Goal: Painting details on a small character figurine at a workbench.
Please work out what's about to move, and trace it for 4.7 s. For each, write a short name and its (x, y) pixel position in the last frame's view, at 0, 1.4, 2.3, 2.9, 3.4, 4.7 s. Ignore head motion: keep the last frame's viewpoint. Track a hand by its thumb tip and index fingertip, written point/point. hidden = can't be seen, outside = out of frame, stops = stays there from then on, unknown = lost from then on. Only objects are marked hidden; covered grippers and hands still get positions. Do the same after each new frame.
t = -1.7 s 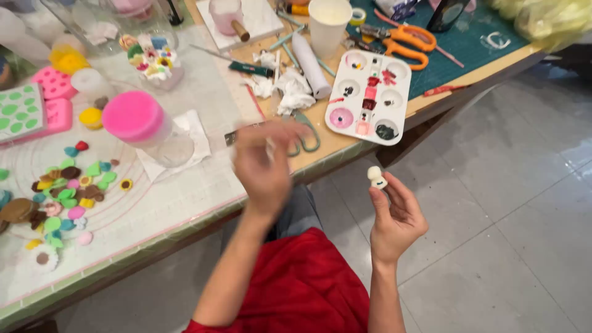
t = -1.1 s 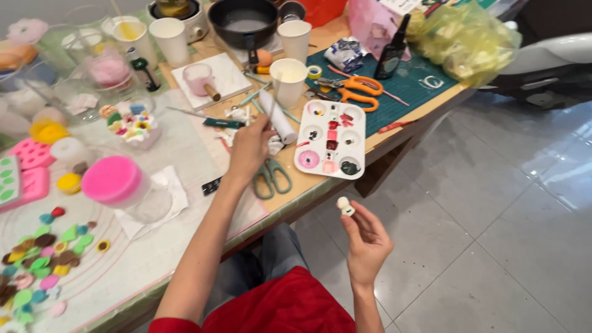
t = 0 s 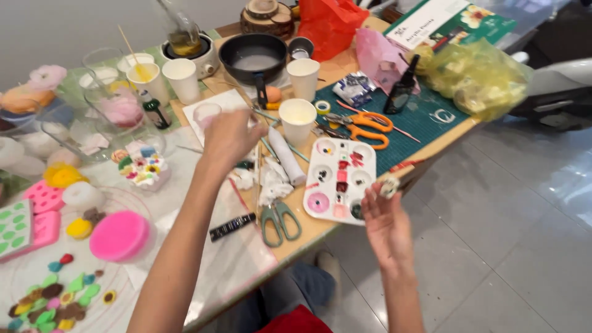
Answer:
small white figurine with glasses: (389, 189) (410, 81) (411, 88) (410, 88) (410, 86) (428, 87)
blue paintbrush: hidden hidden outside outside outside (342, 12)
left hand: (266, 131)/(254, 125) (336, 24)/(325, 17) outside outside outside (330, 0)/(329, 8)
right hand: (400, 195)/(384, 187) (421, 82)/(407, 80) (422, 89)/(408, 86) (421, 89)/(407, 86) (421, 87)/(408, 84) (436, 91)/(424, 85)

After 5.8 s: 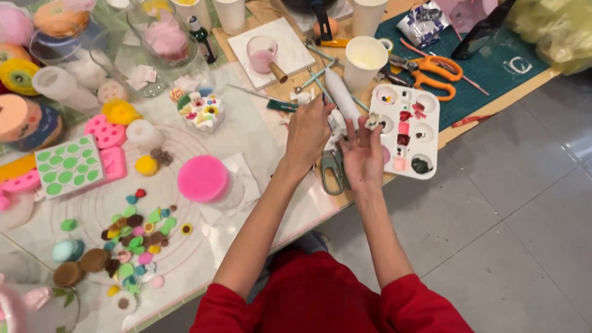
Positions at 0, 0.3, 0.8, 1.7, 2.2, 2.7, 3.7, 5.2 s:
small white figurine with glasses: (373, 121) (350, 115) (340, 103) (389, 187) (394, 183) (392, 182) (387, 182) (348, 194)
blue paintbrush: (326, 97) (312, 117) (282, 110) (280, 121) (327, 142) (326, 141) (316, 139) (279, 254)
left hand: (329, 107)/(327, 108) (316, 111)/(317, 111) (280, 101)/(287, 106) (285, 115)/(283, 116) (332, 139)/(332, 141) (332, 138)/(332, 140) (320, 137)/(322, 139) (296, 250)/(293, 240)
right hand: (381, 130)/(366, 122) (361, 122)/(348, 119) (351, 110)/(341, 107) (399, 196)/(385, 187) (404, 193)/(391, 187) (401, 192)/(388, 183) (396, 192)/(383, 185) (356, 206)/(340, 189)

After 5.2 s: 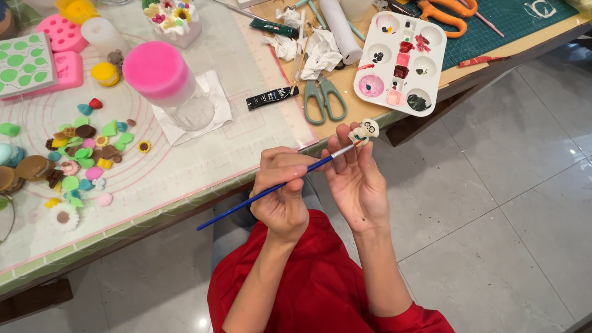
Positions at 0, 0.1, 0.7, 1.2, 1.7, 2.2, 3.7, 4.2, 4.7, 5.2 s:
blue paintbrush: (279, 186) (280, 186) (282, 189) (283, 188) (283, 190) (282, 190) (271, 164) stops
left hand: (301, 181)/(298, 171) (302, 179)/(299, 170) (304, 180)/(302, 171) (307, 181)/(304, 170) (309, 181)/(304, 172) (308, 182)/(304, 171) (299, 154)/(301, 152) stops

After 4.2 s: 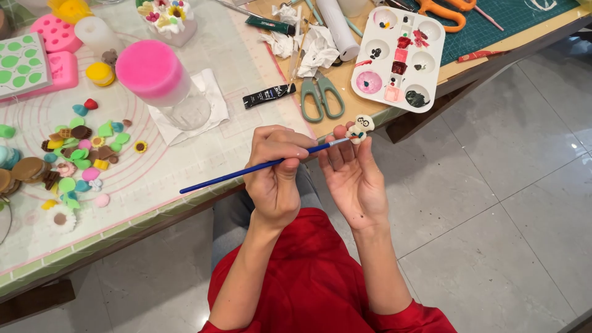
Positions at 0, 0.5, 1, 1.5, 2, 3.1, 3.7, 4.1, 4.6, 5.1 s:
blue paintbrush: (269, 164) (269, 164) (268, 164) (265, 162) (266, 162) (266, 161) (275, 184) (284, 191) stops
left hand: (298, 154)/(299, 151) (299, 156)/(300, 152) (297, 155)/(298, 150) (293, 153)/(295, 151) (294, 153)/(296, 150) (293, 152)/(296, 149) (302, 170)/(303, 161) (316, 177)/(311, 166) stops

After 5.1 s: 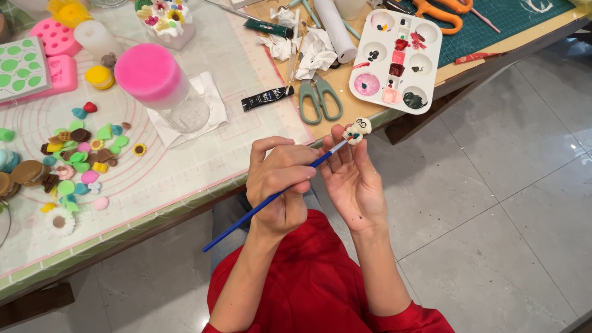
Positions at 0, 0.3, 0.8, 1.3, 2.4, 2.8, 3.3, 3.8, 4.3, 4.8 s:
blue paintbrush: (279, 192) (291, 204) (298, 207) (296, 207) (282, 204) (268, 188) (279, 196) (290, 207) stops
left hand: (310, 177)/(306, 169) (322, 185)/(316, 175) (330, 179)/(323, 176) (330, 179)/(322, 176) (318, 187)/(314, 177) (297, 175)/(297, 167) (312, 176)/(307, 170) (322, 185)/(317, 176) stops

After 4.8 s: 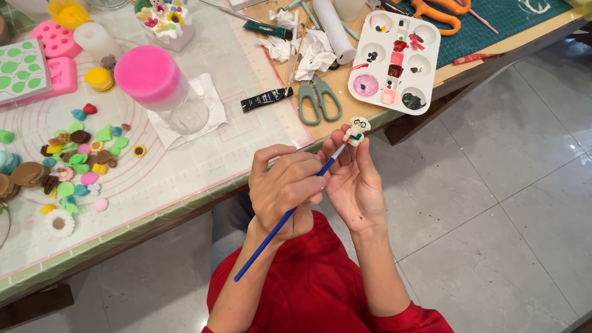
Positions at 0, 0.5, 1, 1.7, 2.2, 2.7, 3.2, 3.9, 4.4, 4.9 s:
small white figurine with glasses: (357, 130) (357, 131) (356, 131) (356, 132) (362, 136) (381, 138) (373, 136) (367, 136) (367, 135) (413, 122)
blue paintbrush: (292, 210) (266, 186) (260, 166) (263, 166) (189, 189) (346, 150) (343, 149) (338, 150) (329, 147) (238, 63)
left hand: (326, 186)/(319, 178) (300, 174)/(300, 168) (287, 155)/(293, 154) (291, 156)/(295, 155) (212, 173)/(227, 157) (353, 150)/(356, 135) (354, 149)/(356, 136) (351, 149)/(353, 136) (348, 147)/(349, 132) (282, 62)/(303, 60)
right hand: (368, 143)/(346, 128) (369, 142)/(347, 128) (368, 142)/(345, 127) (368, 144)/(345, 128) (375, 147)/(350, 132) (386, 151)/(369, 131) (379, 148)/(365, 128) (371, 149)/(363, 135) (373, 149)/(360, 131) (411, 133)/(418, 115)

